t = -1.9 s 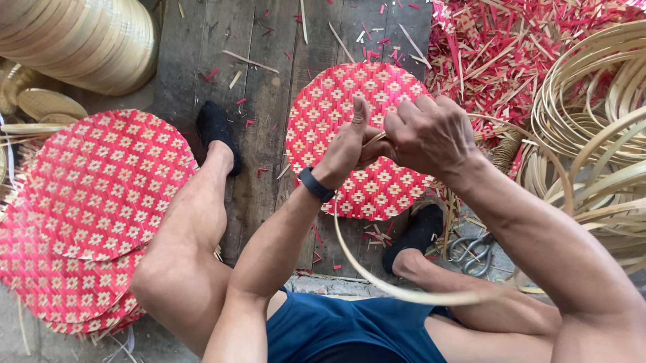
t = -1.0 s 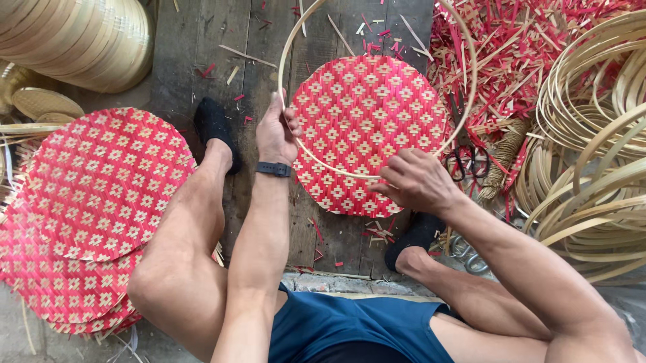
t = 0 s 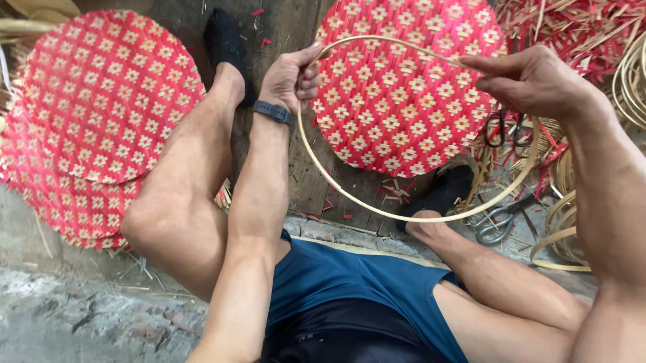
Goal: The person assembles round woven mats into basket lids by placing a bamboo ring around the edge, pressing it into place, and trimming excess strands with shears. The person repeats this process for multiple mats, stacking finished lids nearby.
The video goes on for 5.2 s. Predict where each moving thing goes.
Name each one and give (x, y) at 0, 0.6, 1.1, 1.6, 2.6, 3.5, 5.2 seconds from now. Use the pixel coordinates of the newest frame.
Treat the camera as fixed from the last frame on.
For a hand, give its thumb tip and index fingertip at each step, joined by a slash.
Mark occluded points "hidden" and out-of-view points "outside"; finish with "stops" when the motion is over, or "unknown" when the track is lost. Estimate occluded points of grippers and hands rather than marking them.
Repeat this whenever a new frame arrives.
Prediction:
bamboo ring: (418, 129) (425, 44) (472, 45) (426, 76) (410, 69) (403, 91) (403, 94)
left hand: (315, 44)/(327, 54) (293, 18)/(310, 16) (397, 54)/(390, 27) (312, 33)/(317, 62) (315, 52)/(320, 55) (328, 82)/(324, 77) (394, 23)/(383, 38)
right hand: (477, 82)/(465, 58) (557, 41)/(556, 14) (620, 29)/(571, 26) (560, 55)/(523, 64) (498, 80)/(501, 73) (473, 101)/(480, 98) (373, 158)/(377, 118)

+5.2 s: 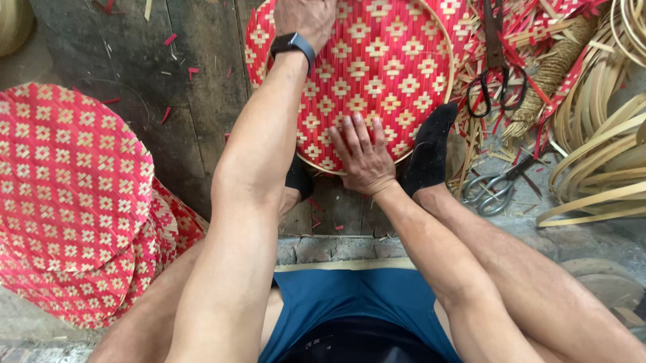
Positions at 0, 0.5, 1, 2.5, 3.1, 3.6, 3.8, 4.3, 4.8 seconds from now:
bamboo ring: (360, 79) (358, 70) (360, 77) (355, 83) (354, 84) (354, 92) (359, 92) stops
round red woven mat: (360, 77) (357, 70) (360, 77) (354, 82) (350, 82) (353, 89) (358, 92) stops
right hand: (342, 161)/(333, 123) (317, 165)/(327, 131) (319, 168)/(329, 136) outside outside (299, 6)/(344, 19) (278, 20)/outside (270, 48)/(319, 40) outside

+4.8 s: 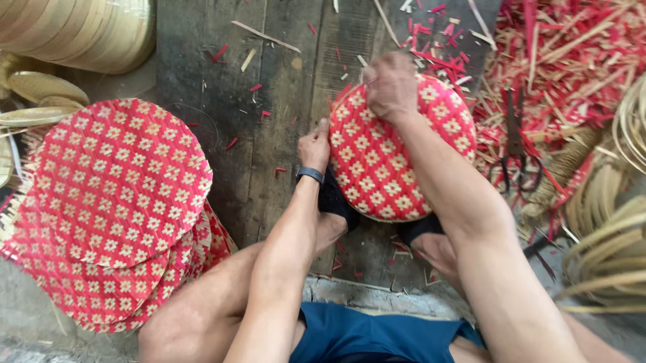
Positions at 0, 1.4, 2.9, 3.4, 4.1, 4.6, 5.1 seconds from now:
bamboo ring: (401, 147) (446, 99) (412, 155) (421, 155) (418, 158) (413, 157) (399, 158)
round red woven mat: (401, 147) (442, 114) (412, 155) (421, 155) (418, 158) (413, 157) (399, 158)
round wooden mold with three blocks: hidden hidden (412, 155) (421, 156) (417, 158) (412, 158) (399, 158)
large black-handled shears: (515, 143) (515, 143) (515, 143) (515, 143) (522, 143) (494, 162) (511, 119)
left hand: (326, 123)/(322, 126) (328, 101)/(345, 96) (387, 163)/(361, 129) (397, 163)/(373, 130) (388, 163)/(364, 134) (387, 164)/(365, 132) (428, 200)/(410, 153)
right hand: (362, 71)/(375, 70) (547, 150)/(531, 145) (433, 154)/(453, 114) (441, 159)/(461, 127) (504, 184)/(516, 175) (484, 179)/(481, 182) (513, 143)/(485, 147)

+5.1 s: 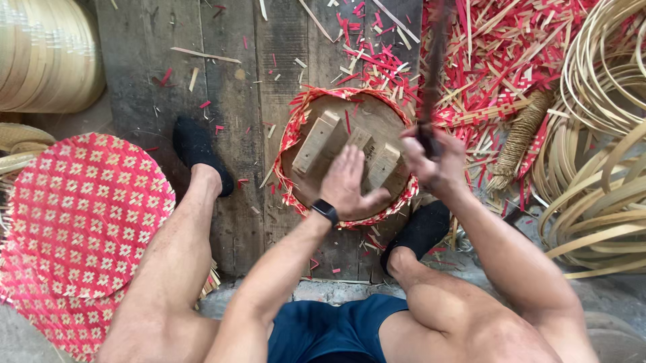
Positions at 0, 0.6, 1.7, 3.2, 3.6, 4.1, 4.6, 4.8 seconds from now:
bamboo ring: (349, 156) (347, 151) (352, 156) (355, 167) (353, 172) (353, 173) (348, 172) (346, 170)
round red woven mat: (349, 156) (347, 149) (352, 154) (355, 165) (353, 170) (353, 173) (348, 172) (346, 169)
round wooden mold with three blocks: (349, 156) (348, 151) (352, 155) (355, 167) (354, 171) (353, 175) (348, 172) (346, 170)
large black-handled shears: (429, 101) (455, 163) (442, 145) (415, 128) (428, 133) (429, 139) (425, 136) (420, 142)
left hand: (382, 194)/(358, 150) (364, 199)/(364, 162) (376, 194)/(372, 158) (350, 206)/(370, 185) (339, 208)/(366, 193) (363, 167)/(318, 144) (382, 135)/(320, 149) (385, 139)/(322, 144)
right hand: (431, 124)/(408, 133) (446, 182)/(463, 180) (447, 159)/(460, 155) (433, 148)/(453, 135) (441, 153)/(459, 137) (439, 154)/(456, 141) (438, 142)/(447, 145) (427, 167)/(437, 170)

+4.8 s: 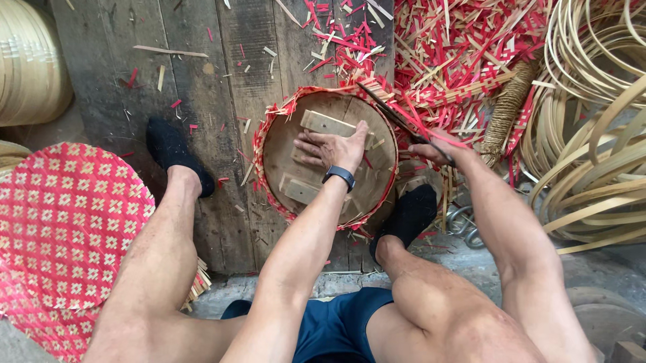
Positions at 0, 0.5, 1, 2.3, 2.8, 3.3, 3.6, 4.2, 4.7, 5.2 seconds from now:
large black-handled shears: (404, 123) (400, 119) (397, 115) (398, 118) (409, 121) (399, 123) (405, 117) (394, 113) (398, 111) (391, 114)
left hand: (367, 124)/(301, 134) (368, 125)/(303, 134) (371, 136)/(305, 135) (385, 181)/(344, 130) (383, 176)/(347, 129) (376, 184)/(360, 132) (375, 188)/(363, 135) (359, 200)/(368, 149) (345, 208)/(369, 162) (323, 118)/(280, 152)
right hand: (414, 148)/(424, 150) (425, 136)/(435, 129) (413, 124)/(430, 119) (418, 132)/(434, 126) (427, 137)/(433, 132) (424, 136)/(434, 133) (426, 115)/(438, 115) (421, 123)/(427, 126) (408, 120)/(424, 120) (407, 126)/(427, 111)

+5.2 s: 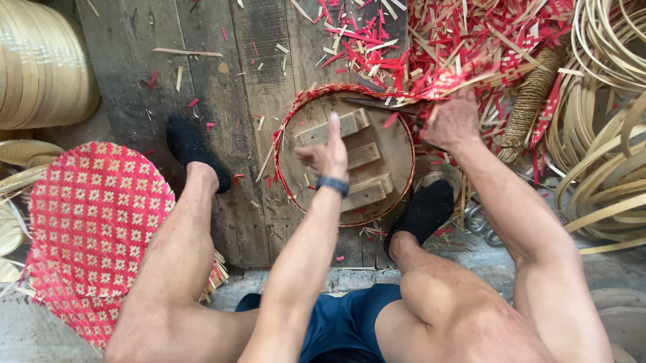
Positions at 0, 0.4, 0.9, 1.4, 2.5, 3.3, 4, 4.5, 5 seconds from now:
large black-handled shears: (406, 109) (425, 110) (419, 114) (414, 119) (406, 113) (413, 113) (407, 116) (407, 73) (489, 64)
left hand: (334, 116)/(293, 151) (354, 111)/(299, 141) (369, 123)/(306, 130) (381, 140)/(321, 126) (393, 154)/(338, 124) (386, 185)/(358, 130) (381, 197)/(370, 140) (383, 196)/(370, 139) (370, 103)/(362, 89)
right hand: (423, 121)/(445, 104) (444, 130)/(458, 111) (441, 126)/(458, 118) (439, 122)/(455, 121) (429, 124)/(442, 117) (443, 128)/(448, 125) (425, 130)/(438, 114) (439, 88)/(450, 95) (432, 133)/(442, 131)

